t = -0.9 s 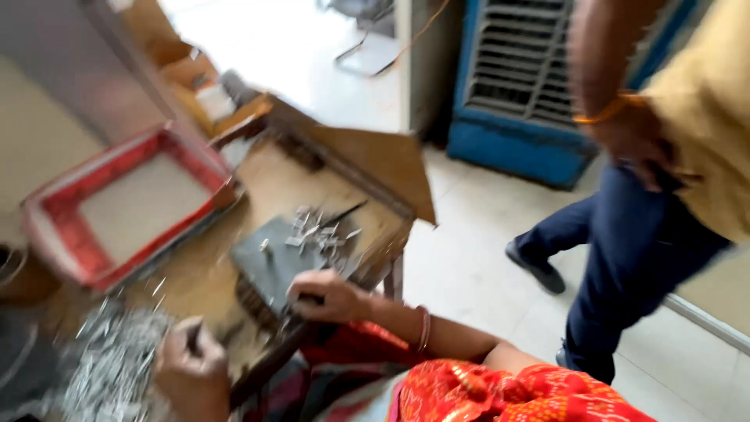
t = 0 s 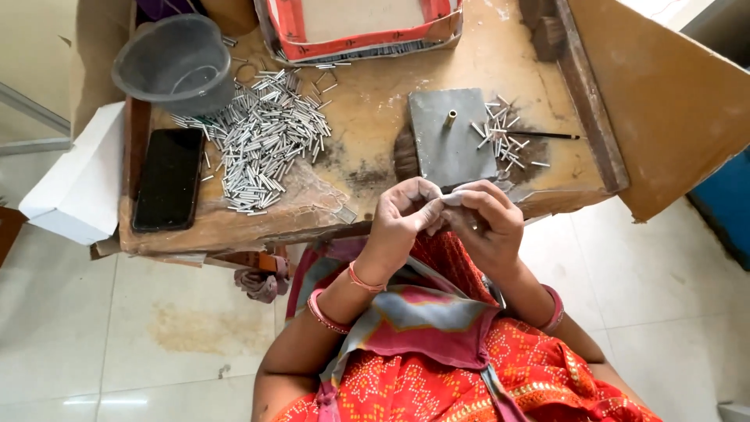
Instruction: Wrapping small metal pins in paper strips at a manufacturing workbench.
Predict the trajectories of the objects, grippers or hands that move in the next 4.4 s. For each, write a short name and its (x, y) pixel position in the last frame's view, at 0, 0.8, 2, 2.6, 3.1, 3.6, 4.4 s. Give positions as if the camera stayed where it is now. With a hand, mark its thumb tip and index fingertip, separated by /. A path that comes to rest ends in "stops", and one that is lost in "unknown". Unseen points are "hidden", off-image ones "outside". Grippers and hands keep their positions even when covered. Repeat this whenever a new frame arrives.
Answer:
small brass tube: (450, 118) (423, 173) (442, 182) (434, 181) (426, 180) stops
small white paper strip: (449, 199) (464, 179) (442, 165) (436, 172) (452, 196) (429, 207) (414, 223)
left hand: (440, 201)/(438, 204) (434, 178)/(422, 170) (433, 195)/(430, 183) (433, 195)/(427, 184) (444, 202)/(440, 199) (423, 221)/(426, 213) (408, 231)/(403, 228)
right hand: (449, 212)/(453, 197) (464, 185)/(462, 185) (438, 196)/(435, 168) (439, 181)/(440, 167) (468, 192)/(467, 189) (439, 221)/(442, 212) (411, 236)/(411, 224)

